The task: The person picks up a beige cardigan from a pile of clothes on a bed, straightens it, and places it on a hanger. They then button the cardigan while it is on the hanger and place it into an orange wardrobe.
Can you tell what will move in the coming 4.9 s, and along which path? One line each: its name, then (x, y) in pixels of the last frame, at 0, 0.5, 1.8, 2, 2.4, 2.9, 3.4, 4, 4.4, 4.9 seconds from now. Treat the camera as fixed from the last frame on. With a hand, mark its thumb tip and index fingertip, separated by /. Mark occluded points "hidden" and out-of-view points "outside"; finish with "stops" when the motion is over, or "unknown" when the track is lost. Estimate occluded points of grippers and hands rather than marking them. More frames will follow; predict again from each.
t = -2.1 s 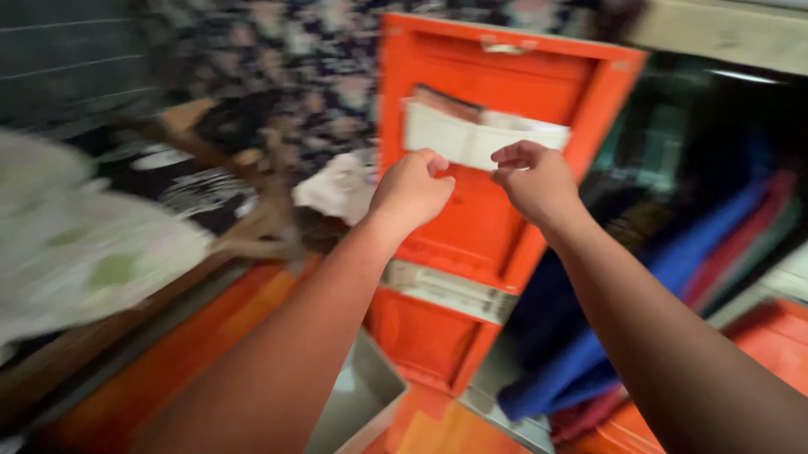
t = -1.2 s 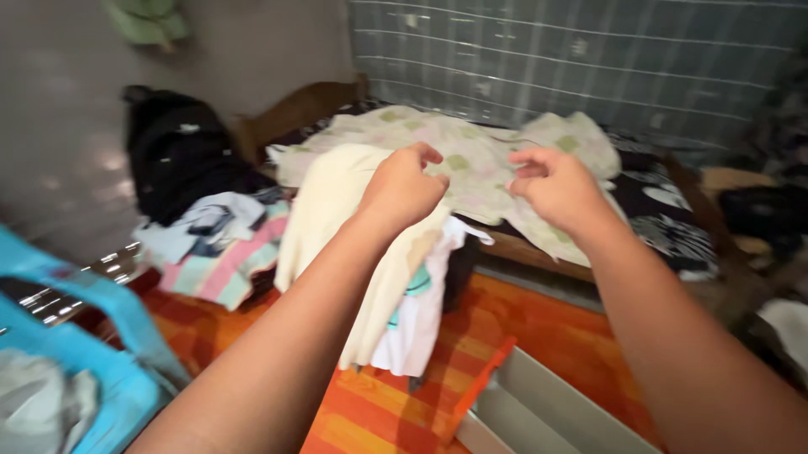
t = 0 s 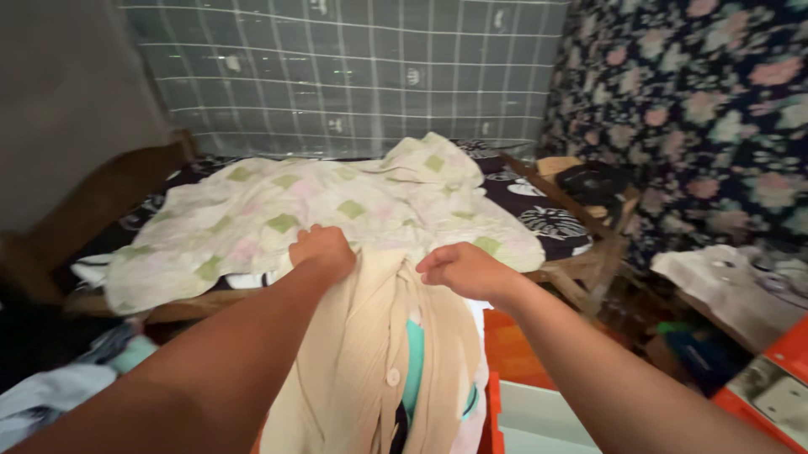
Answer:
beige cardigan: (372, 347) (359, 319) (701, 397) (783, 430) outside outside outside outside outside outside
left hand: (344, 251)/(334, 241) (336, 135)/(364, 138) (671, 193)/(686, 183) (784, 178)/outside outside outside outside outside outside outside
right hand: (428, 280)/(421, 276) (437, 261)/(449, 234) (807, 268)/(799, 273) outside outside outside unknown

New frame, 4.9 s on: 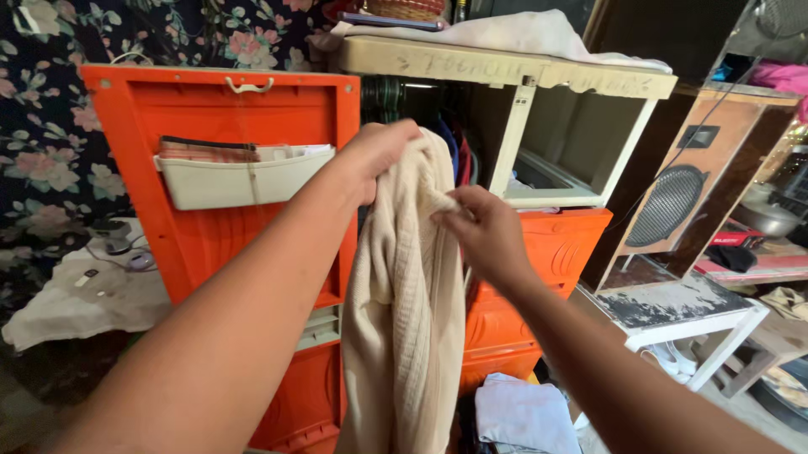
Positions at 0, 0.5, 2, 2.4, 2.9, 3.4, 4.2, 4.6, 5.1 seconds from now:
beige cardigan: (404, 290) (398, 321) (412, 305) (412, 308) (423, 305) (392, 310) (388, 316) (404, 326) (403, 328)
left hand: (419, 134)/(430, 149) (443, 237)/(407, 205) (423, 174)/(432, 187) (433, 202)/(389, 158) (398, 240)/(401, 245) (387, 162)/(395, 172) (369, 204)/(362, 206) (413, 223)/(406, 248) (369, 214)/(390, 210)
right hand: (438, 217)/(440, 205) (433, 173)/(427, 180) (425, 246)/(419, 237) (448, 186)/(432, 194) (420, 185)/(422, 197) (443, 201)/(454, 200) (470, 209)/(458, 208) (436, 185)/(424, 190) (423, 267)/(433, 236)

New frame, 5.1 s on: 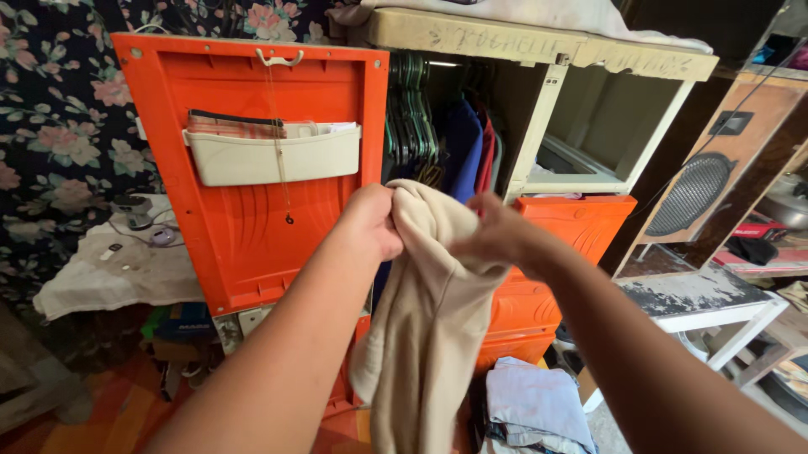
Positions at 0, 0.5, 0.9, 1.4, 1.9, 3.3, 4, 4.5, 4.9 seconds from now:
beige cardigan: (429, 309) (411, 311) (399, 309) (437, 315) (461, 284) (480, 252) (464, 280) (468, 285) (454, 300)
left hand: (397, 193)/(417, 189) (414, 183)/(431, 184) (385, 184)/(397, 185) (453, 191)/(452, 221) (447, 160)/(455, 159) (435, 132)/(446, 133) (454, 148)/(465, 164) (489, 159)/(462, 209) (429, 194)/(437, 196)
right hand: (454, 248)/(463, 217) (446, 246)/(442, 239) (443, 234)/(437, 232) (478, 164)/(468, 175) (474, 181)/(469, 176) (501, 179)/(490, 166) (486, 172)/(483, 191) (506, 172)/(492, 176) (493, 189)/(480, 188)

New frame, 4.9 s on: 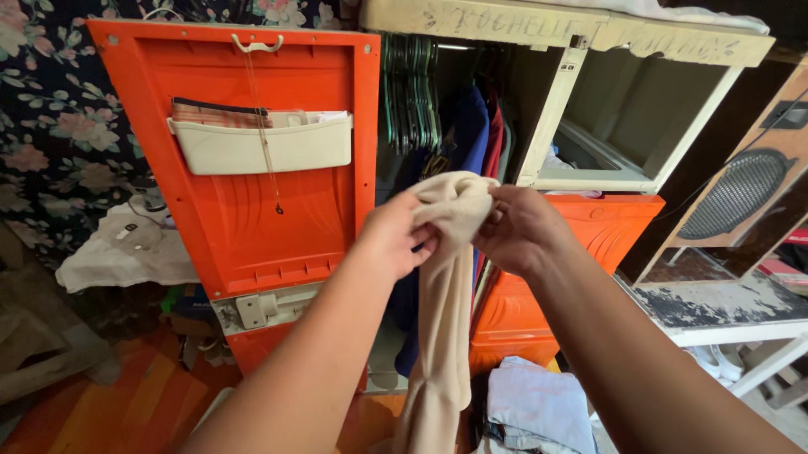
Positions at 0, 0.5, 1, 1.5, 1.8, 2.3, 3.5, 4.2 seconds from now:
beige cardigan: (442, 303) (412, 308) (399, 314) (413, 317) (413, 317) (405, 307) (466, 274) (480, 285)
left hand: (422, 190)/(433, 192) (395, 179)/(412, 178) (385, 204)/(397, 199) (403, 214)/(383, 205) (421, 215)/(402, 231) (385, 181)/(403, 182) (472, 158)/(454, 182) (442, 179)/(450, 175)
right hand: (490, 187)/(477, 185) (465, 204)/(463, 192) (425, 211)/(437, 225) (480, 189)/(458, 187) (467, 190)/(448, 187) (449, 207)/(440, 209) (512, 158)/(496, 157) (504, 176)/(497, 157)

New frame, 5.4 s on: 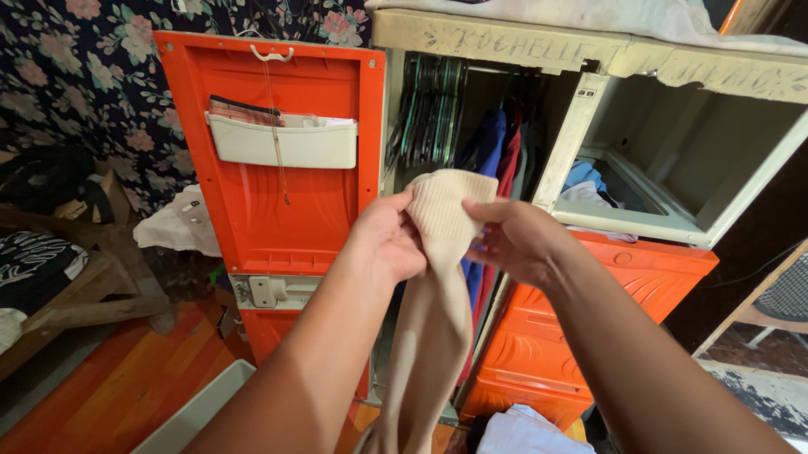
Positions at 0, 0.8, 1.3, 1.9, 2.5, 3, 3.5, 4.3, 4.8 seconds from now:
beige cardigan: (433, 303) (430, 300) (408, 257) (424, 272) (395, 251) (357, 279) (349, 252) (337, 255) (348, 294)
left hand: (409, 191)/(435, 189) (408, 175)/(435, 173) (362, 96)/(384, 80) (435, 194)/(430, 201) (339, 79)/(357, 86) (390, 236)/(369, 228) (359, 117)/(376, 130) (321, 108)/(339, 111) (372, 204)/(388, 192)
right hand: (464, 199)/(453, 202) (474, 212)/(466, 207) (432, 238)/(426, 242) (410, 135)/(411, 124) (426, 267)/(424, 275) (398, 137)/(392, 144) (399, 261)/(407, 251) (405, 248)/(398, 253) (377, 158)/(378, 165)

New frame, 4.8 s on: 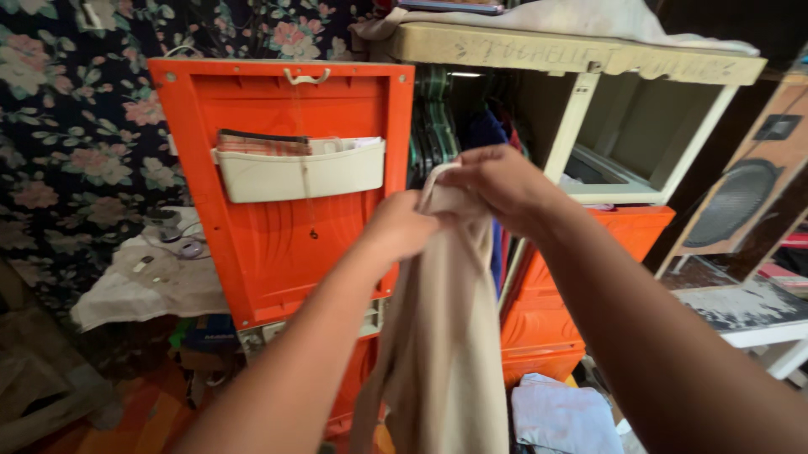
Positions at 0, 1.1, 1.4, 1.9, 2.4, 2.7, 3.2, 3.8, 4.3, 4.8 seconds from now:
beige cardigan: (444, 315) (493, 293) (494, 301) (505, 305) (521, 316) (523, 312) (469, 320) (436, 323) (430, 311) (433, 321)
left hand: (453, 220)/(452, 205) (491, 224)/(474, 235) (487, 184)/(493, 199) (495, 183)/(501, 198) (541, 261)/(508, 256) (494, 204)/(508, 214) (509, 206)/(507, 215) (467, 250)/(458, 232) (455, 200)/(456, 210) (470, 243)/(407, 222)
right hand: (446, 174)/(443, 180) (494, 167)/(488, 173) (518, 227)/(500, 221) (537, 278)/(504, 263) (540, 189)/(513, 197) (526, 223)/(517, 219) (465, 260)/(445, 273) (456, 223)/(447, 226) (461, 217)/(462, 216) (491, 206)/(497, 212)

